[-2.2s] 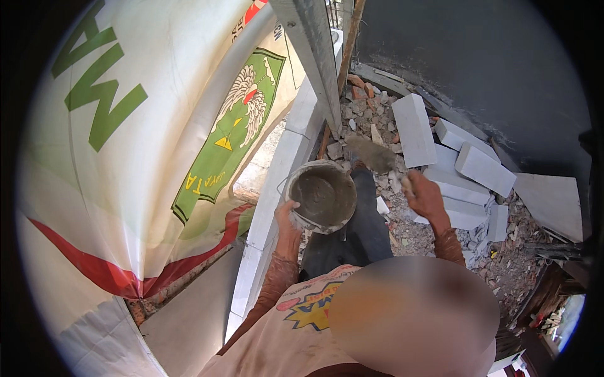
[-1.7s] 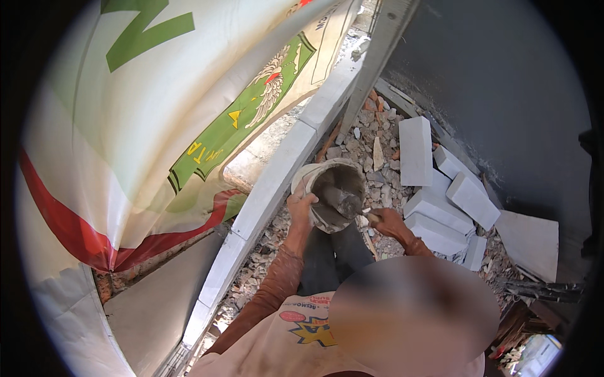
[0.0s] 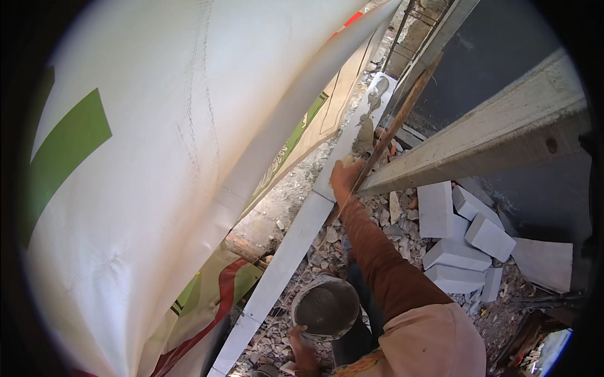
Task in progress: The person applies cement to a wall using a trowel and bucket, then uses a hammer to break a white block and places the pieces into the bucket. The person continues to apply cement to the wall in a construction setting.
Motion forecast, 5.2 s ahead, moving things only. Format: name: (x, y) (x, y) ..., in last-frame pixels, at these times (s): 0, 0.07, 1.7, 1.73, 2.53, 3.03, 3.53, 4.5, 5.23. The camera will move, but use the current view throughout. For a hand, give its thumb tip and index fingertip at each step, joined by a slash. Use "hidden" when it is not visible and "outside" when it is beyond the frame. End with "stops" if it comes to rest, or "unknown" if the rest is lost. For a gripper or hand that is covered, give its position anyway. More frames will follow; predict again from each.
mortar bucket: (326, 308) (325, 308) (327, 335) (327, 338) (260, 322) (249, 283) (261, 285) (258, 292) (259, 292)
wooden-handled trowel: (361, 144) (360, 144) (395, 298) (395, 305) (312, 318) (349, 157) (384, 87) (363, 121) (365, 104)
left hand: (304, 327)/(301, 320) (303, 328)/(299, 320) (302, 350)/(300, 335) (302, 353)/(299, 336) (231, 347)/(214, 321) (218, 316)/(212, 298) (219, 317)/(217, 313) (237, 326)/(223, 322) (232, 324)/(226, 317)
right hand: (340, 160)/(357, 156) (340, 160)/(355, 158) (411, 322)/(414, 307) (418, 328)/(419, 314) (366, 339)/(356, 322) (352, 193)/(343, 185) (363, 95)/(368, 101) (352, 122)/(356, 128) (351, 110)/(354, 115)

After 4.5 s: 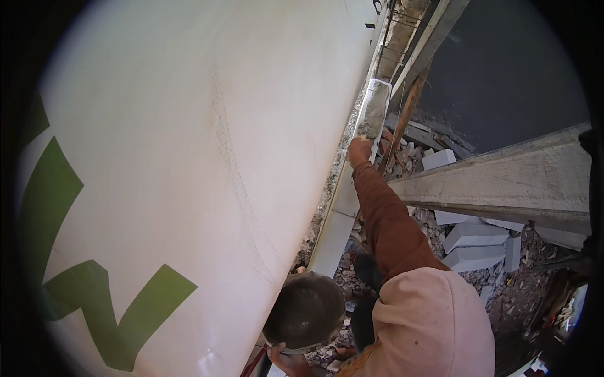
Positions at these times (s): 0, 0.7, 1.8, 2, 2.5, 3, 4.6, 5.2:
mortar bucket: (305, 312) (304, 310) (313, 300) (315, 298) (316, 296) (314, 296) (310, 301) (308, 299)
wooden-handled trowel: (366, 132) (365, 118) (366, 104) (369, 102) (362, 117) hidden (380, 86) (358, 115)
left hand: (292, 344)/(280, 344) (287, 343)/(280, 338) (287, 331)/(281, 331) (290, 329)/(280, 328) (279, 330)/(275, 315) (279, 330)/(273, 317) (289, 329)/(282, 325) (287, 330)/(276, 331)
right hand: (357, 136)/(361, 140) (354, 127)/(358, 129) (344, 123)/(343, 124) (356, 112)/(357, 116) (350, 121)/(348, 124) (339, 145)/(340, 146) (363, 98)/(366, 99) (344, 130)/(352, 134)

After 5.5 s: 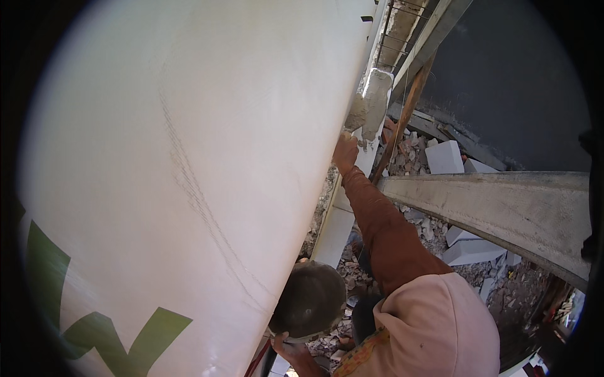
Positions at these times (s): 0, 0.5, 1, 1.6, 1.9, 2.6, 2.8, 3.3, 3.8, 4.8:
mortar bucket: (309, 301) (304, 309) (295, 330) (297, 326) (298, 308) (299, 299) (297, 306) (322, 360) (406, 329) (432, 257)
wooden-handled trowel: (355, 117) (339, 153) (351, 242) (339, 269) (347, 244) (357, 143) (356, 142) (369, 270) (380, 308) (438, 269)
left hand: (289, 331)/(279, 332) (286, 339)/(277, 322) (283, 345)/(270, 330) (283, 336)/(274, 329) (280, 323)/(272, 317) (278, 324)/(273, 312) (278, 327)/(273, 313) (290, 365)/(285, 346) (374, 323)/(373, 317) (409, 261)/(407, 261)
right hand: (342, 134)/(348, 138) (334, 163)/(328, 170) (380, 307)/(378, 291) (363, 314)/(368, 302) (380, 303)/(370, 293) (348, 165)/(368, 157) (340, 174)/(356, 166) (394, 337)/(399, 325) (399, 346)/(406, 334) (465, 315)/(474, 305)

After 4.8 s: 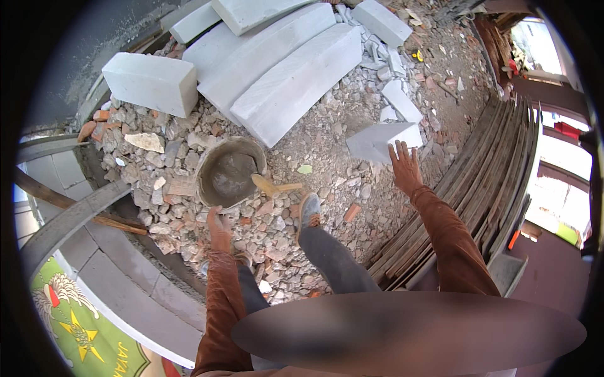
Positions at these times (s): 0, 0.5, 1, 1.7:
short cut white block: (382, 141) (382, 142) (356, 275) outside
left hand: (217, 206)/(217, 207) (213, 211)/(217, 213) (334, 308)/(321, 247) unknown
right hand: (396, 172)/(392, 146) (392, 155)/(381, 137) (408, 294)/(376, 241) outside/(232, 335)

